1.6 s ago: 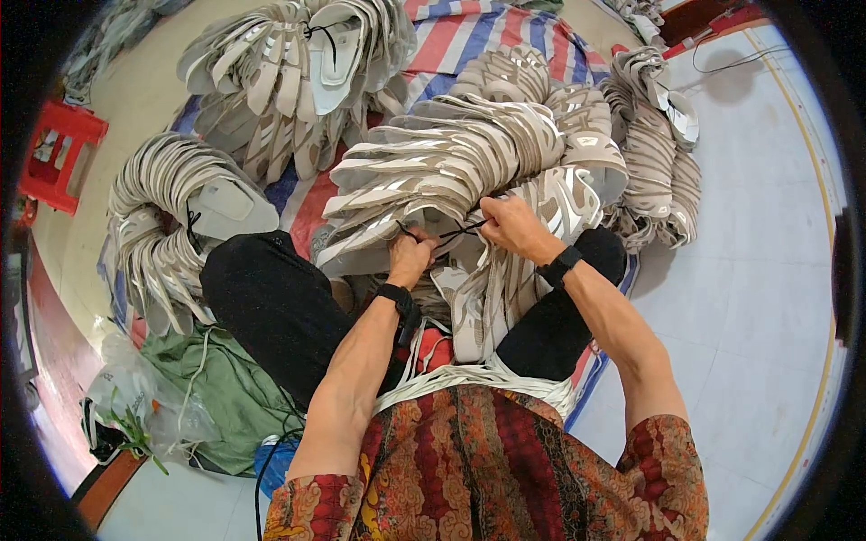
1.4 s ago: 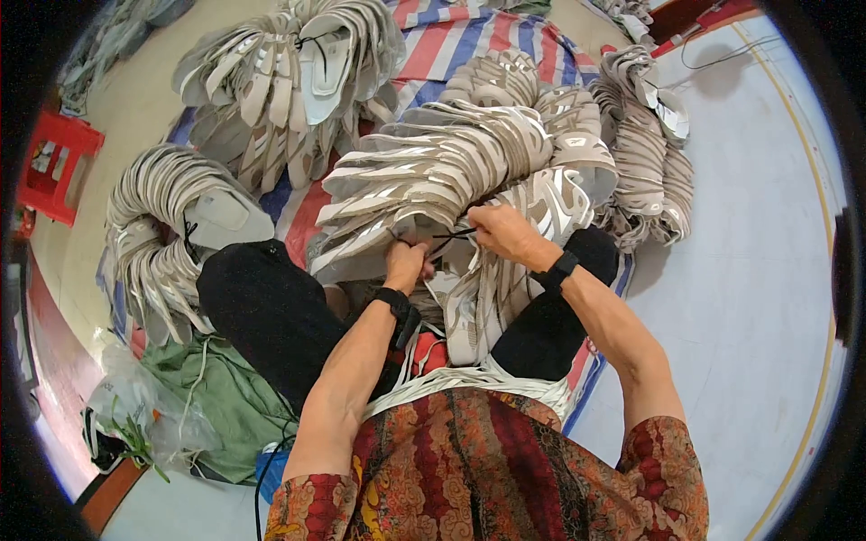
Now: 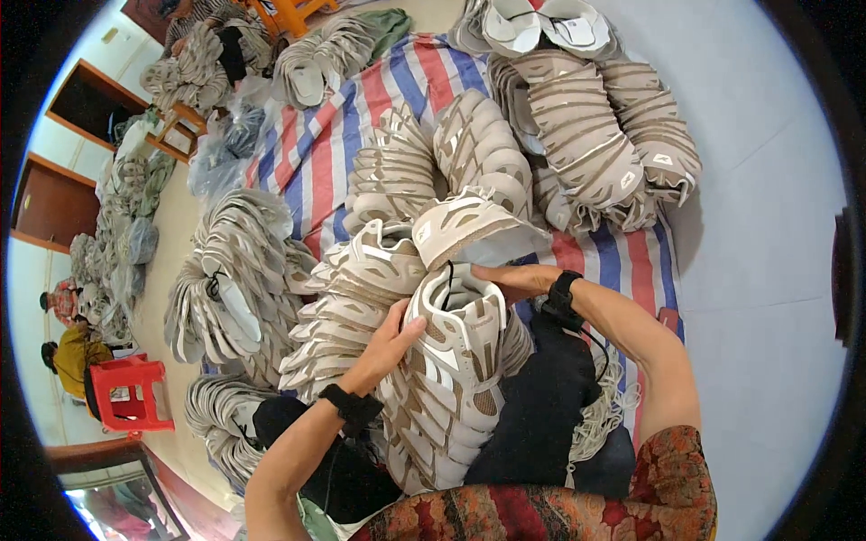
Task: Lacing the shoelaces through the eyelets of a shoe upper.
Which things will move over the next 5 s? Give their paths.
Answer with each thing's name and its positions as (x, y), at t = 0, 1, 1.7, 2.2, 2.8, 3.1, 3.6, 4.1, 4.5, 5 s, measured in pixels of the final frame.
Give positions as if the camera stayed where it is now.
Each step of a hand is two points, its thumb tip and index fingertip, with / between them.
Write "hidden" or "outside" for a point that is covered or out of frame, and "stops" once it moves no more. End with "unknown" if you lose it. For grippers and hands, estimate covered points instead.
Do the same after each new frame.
bundle of beige shoe uppers: (444, 354) (391, 413) (388, 395) (401, 391) (394, 393) (393, 396) (392, 396) (392, 393) (386, 391) (367, 434)
left hand: (421, 319)/(418, 302) (307, 379)/(348, 347) (324, 350)/(333, 327) (338, 359)/(338, 338) (323, 360)/(325, 339) (325, 364)/(332, 341) (359, 402)/(338, 332) (348, 376)/(334, 320) (335, 377)/(318, 334) (442, 504)/(458, 498)
right hand: (473, 266)/(458, 293) (361, 381)/(384, 342) (367, 363)/(401, 335) (381, 328)/(404, 316) (378, 337)/(409, 319) (383, 339)/(410, 320) (380, 329)/(415, 316) (402, 365)/(422, 340) (481, 498)/(481, 496) (505, 474)/(511, 468)

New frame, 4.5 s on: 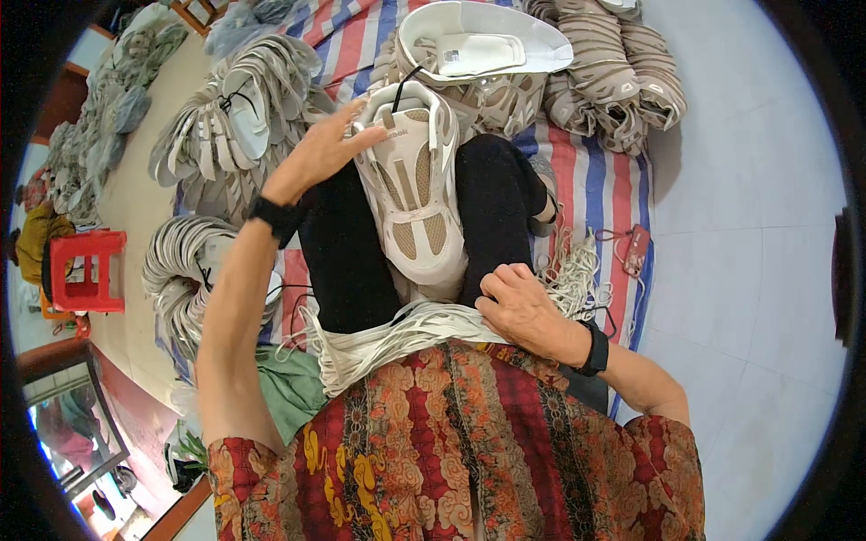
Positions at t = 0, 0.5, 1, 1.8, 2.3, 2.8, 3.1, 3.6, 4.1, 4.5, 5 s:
white shoelace: hidden (500, 273) (518, 263) (476, 234) (439, 248) (431, 234) (426, 213) (428, 214) (425, 211) (430, 212) (421, 212)
left hand: (380, 135)/(364, 111) (465, 290)/(476, 296) (434, 316)/(436, 328) (420, 277)/(421, 292) (435, 253)/(431, 260) (422, 236)/(421, 246) (399, 213)/(395, 220) (410, 208)/(402, 217) (411, 204)/(404, 214) (409, 207)/(404, 218) (412, 213)/(406, 217)
right hand: (491, 319)/(494, 310) (531, 264)/(536, 262) (625, 192)/(622, 167) (545, 218)/(546, 210) (447, 251)/(435, 235) (447, 233)/(441, 229) (454, 208)/(453, 204) (447, 210)/(452, 207) (440, 207)/(443, 205) (451, 210)/(452, 206) (431, 206)/(434, 201)

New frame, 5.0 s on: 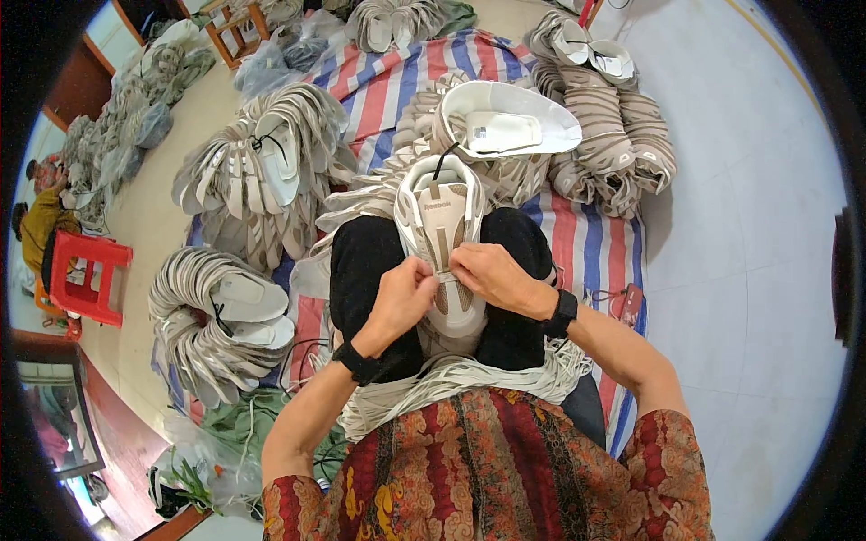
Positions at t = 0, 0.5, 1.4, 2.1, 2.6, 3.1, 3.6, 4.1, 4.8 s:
white shoelace: (445, 275) (443, 271) (465, 268) (459, 272) (460, 275) (469, 271) (450, 288) (458, 270) (455, 270)
left hand: (436, 275)/(430, 278) (440, 272)/(435, 271) (425, 269)/(415, 267) (177, 348)/(172, 358) (133, 431)/(136, 439) (120, 444)/(125, 448) (98, 465)/(97, 470) (255, 279)/(251, 257) (460, 232)/(453, 237)
right hand: (456, 270)/(459, 265) (455, 273)/(460, 268) (562, 280)/(567, 289) (728, 320)/(727, 329) (783, 384)/(783, 392) (814, 406)/(813, 408) (779, 359)/(781, 360) (565, 285)/(564, 255) (471, 266)/(467, 267)

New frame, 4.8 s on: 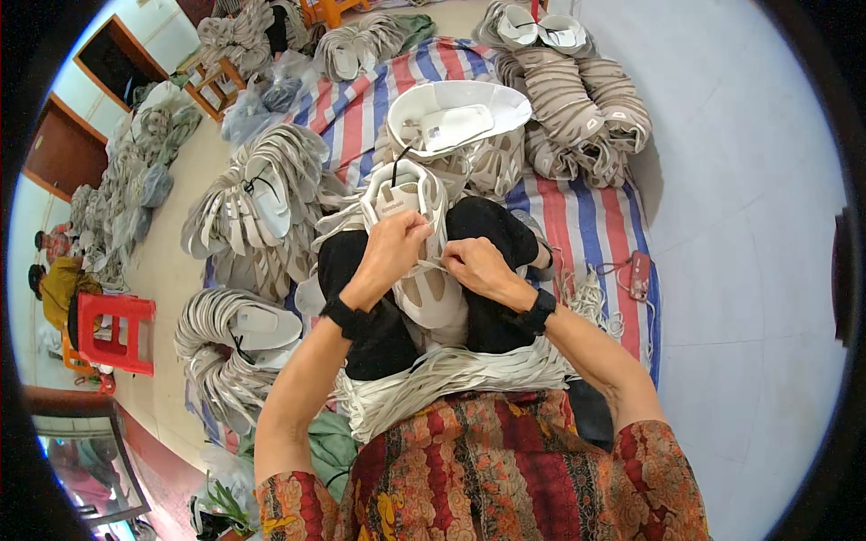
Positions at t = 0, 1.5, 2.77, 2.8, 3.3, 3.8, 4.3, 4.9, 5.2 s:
white shoelace: (430, 264) (431, 259) (410, 274) (410, 275) (413, 273) (411, 270) (410, 273) stops
left hand: (425, 227)/(422, 234) (426, 256)/(429, 249) (404, 274)/(409, 279) (404, 275)/(409, 280) (403, 273)/(401, 282) (405, 281)/(395, 261) (407, 279)/(409, 247) (409, 279)/(398, 263) (406, 276)/(398, 260)
right hand: (447, 258)/(446, 261) (442, 261)/(441, 245) (413, 257)/(407, 258) (412, 256)/(407, 258) (423, 266)/(415, 270) (420, 274)/(412, 260) stops

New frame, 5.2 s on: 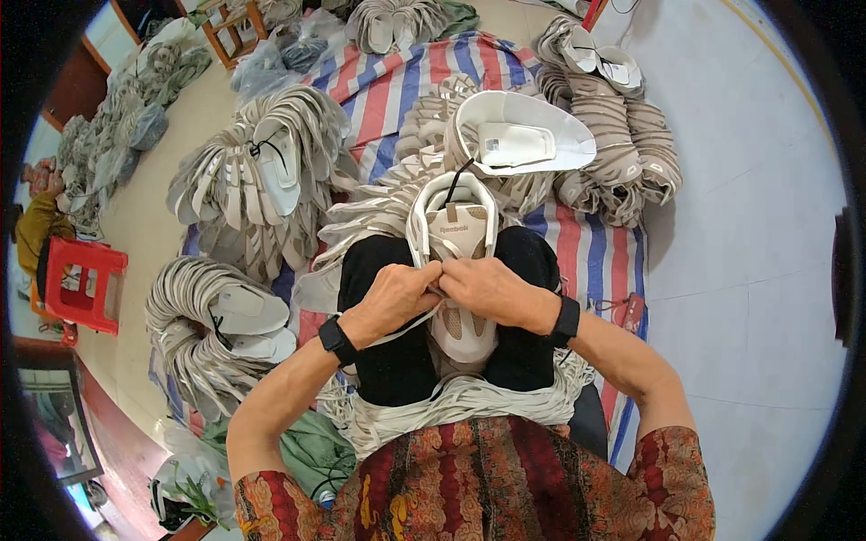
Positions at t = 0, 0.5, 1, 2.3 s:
white shoelace: (441, 298) (444, 296) (444, 284) (437, 265)
left hand: (439, 296)/(434, 277) (433, 288)/(428, 279) (418, 234)/(420, 245) (423, 198)/(435, 193)
right hand: (457, 294)/(452, 284) (458, 285)/(456, 276) (458, 239)/(459, 212) (443, 204)/(438, 211)

